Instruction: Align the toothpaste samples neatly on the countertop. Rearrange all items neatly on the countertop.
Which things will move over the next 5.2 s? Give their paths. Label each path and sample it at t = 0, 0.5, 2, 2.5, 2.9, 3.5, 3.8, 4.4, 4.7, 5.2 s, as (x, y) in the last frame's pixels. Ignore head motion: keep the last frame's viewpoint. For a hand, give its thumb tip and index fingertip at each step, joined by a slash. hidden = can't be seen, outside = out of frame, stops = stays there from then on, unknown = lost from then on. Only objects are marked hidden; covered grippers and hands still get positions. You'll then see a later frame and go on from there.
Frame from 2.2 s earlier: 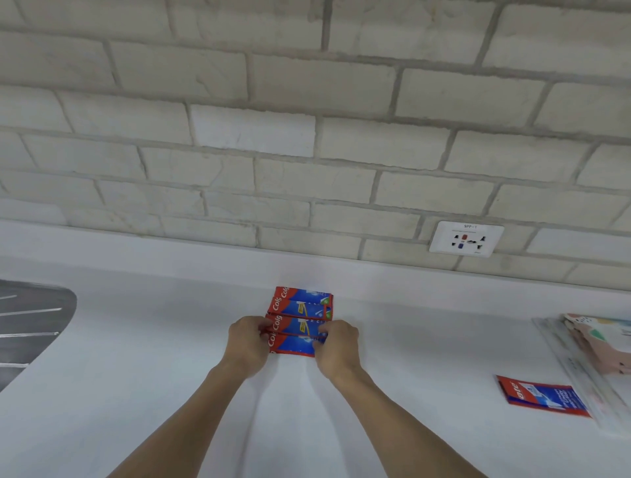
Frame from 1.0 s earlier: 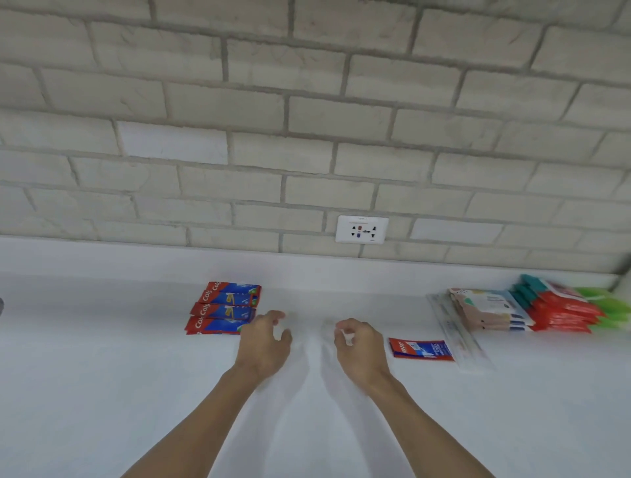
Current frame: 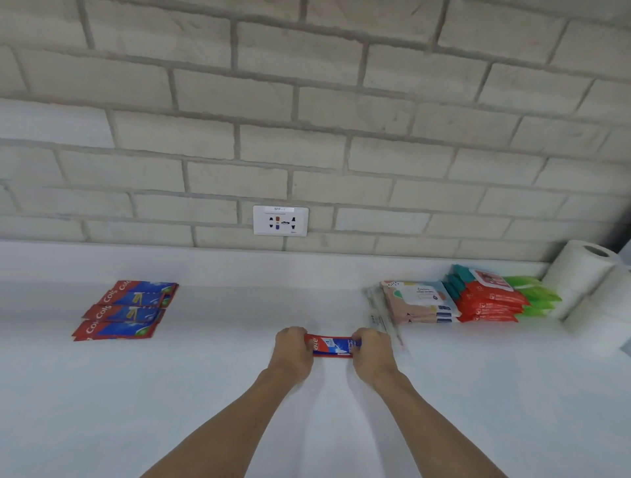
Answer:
red and blue toothpaste sachet: (332, 346) (306, 349) (125, 350) (126, 348) (122, 349) (108, 349) stops
left hand: (311, 335)/(306, 331) (275, 344)/(277, 340) (68, 348)/(71, 343) (74, 338)/(64, 332) (81, 329)/(77, 317) (269, 335)/(271, 326) (340, 337)/(338, 328) (385, 340)/(377, 321) (389, 339)/(382, 318) (382, 339)/(374, 336)
right hand: (348, 342)/(353, 334) (327, 346)/(333, 337) (131, 356)/(144, 339) (128, 356)/(139, 344) (164, 348)/(162, 343) (317, 353)/(309, 353) (377, 354)/(372, 348) (393, 340)/(390, 327) stops

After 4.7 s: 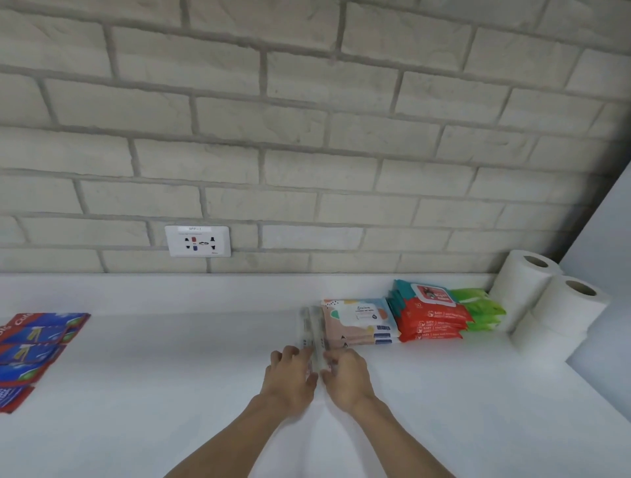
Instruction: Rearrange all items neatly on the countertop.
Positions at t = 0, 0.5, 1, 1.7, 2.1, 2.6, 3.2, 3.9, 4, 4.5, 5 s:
toothbrush in clear wrapper: (307, 342) (303, 344) (268, 350) (182, 363) (135, 364) (126, 357) (123, 357) (115, 360) stops
toothbrush in clear wrapper: (319, 342) (318, 344) (301, 347) (223, 357) (170, 358) (145, 354) (146, 353) (142, 358) stops
left hand: (316, 367)/(312, 343) (308, 368)/(302, 364) (274, 374)/(270, 374) (177, 390)/(177, 384) (121, 392)/(124, 377) (101, 385)/(110, 369) (97, 380)/(101, 358) (198, 363)/(202, 330) (235, 361)/(234, 328) (327, 343)/(315, 324) (344, 321)/(333, 323)
right hand: (323, 370)/(323, 351) (322, 370)/(320, 350) (306, 371)/(301, 359) (229, 383)/(223, 387) (179, 387)/(168, 399) (141, 385)/(131, 396) (131, 383)/(126, 379) (246, 371)/(246, 358) (281, 367)/(281, 355) (387, 350)/(392, 338) (388, 341)/(388, 328)

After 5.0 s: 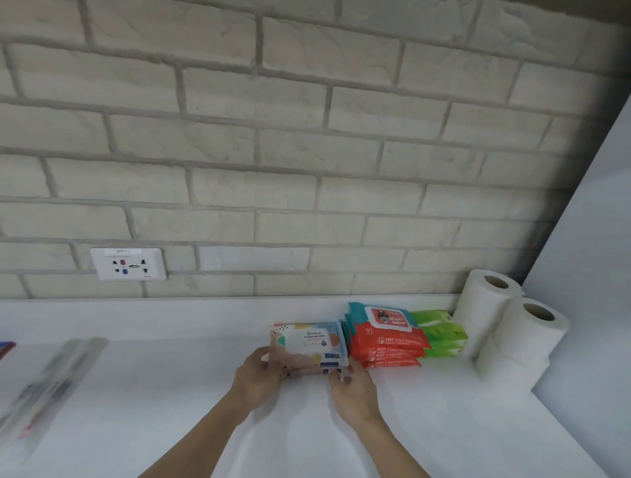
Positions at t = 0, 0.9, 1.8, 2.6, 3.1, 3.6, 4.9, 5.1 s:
stack of pastel wipe packs: (310, 347) (282, 347) (194, 351) (176, 353) stops
left hand: (283, 349)/(277, 350) (250, 345)/(249, 345) (154, 363)/(163, 358) (120, 373)/(111, 362) (167, 377)/(165, 363) (311, 361)/(299, 351) (359, 319)/(350, 317) (347, 320)/(338, 318)
right hand: (332, 371)/(334, 356) (309, 350)/(309, 348) (222, 358)/(221, 370) (206, 367)/(220, 357) (256, 404)/(256, 394) (379, 383)/(379, 380) (413, 340)/(410, 337) (401, 337)/(398, 333)

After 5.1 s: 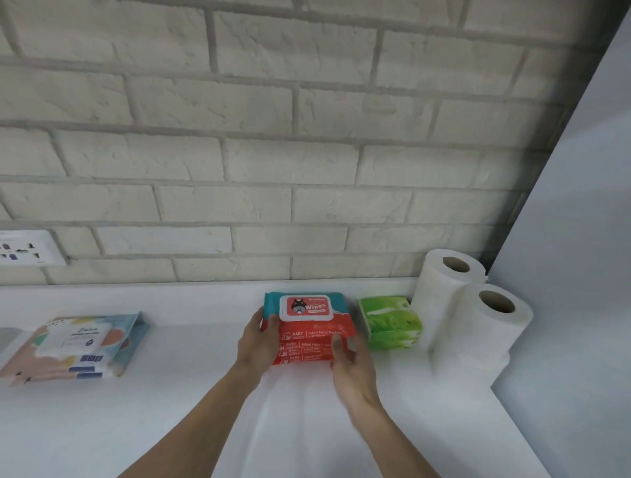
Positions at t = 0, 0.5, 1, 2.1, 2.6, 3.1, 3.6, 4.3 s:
stack of red and teal wipe packs: (308, 326) (267, 327) (240, 329) (226, 330) stops
green tissue pack: (389, 322) (389, 322) (389, 322) (389, 322) (389, 322) (389, 324) (380, 323) (346, 324)
left hand: (275, 310)/(272, 306) (229, 311)/(232, 310) (201, 311)/(204, 310) (184, 297)/(170, 292) (331, 313)/(327, 306) (373, 323)/(363, 306) (356, 324)/(353, 309) (323, 324)/(314, 311)
right hand: (332, 330)/(332, 325) (287, 329)/(293, 320) (257, 329)/(267, 318) (272, 344)/(289, 333) (380, 348)/(402, 336) (387, 339)/(418, 321) (380, 339)/(406, 324) (348, 348)/(381, 327)

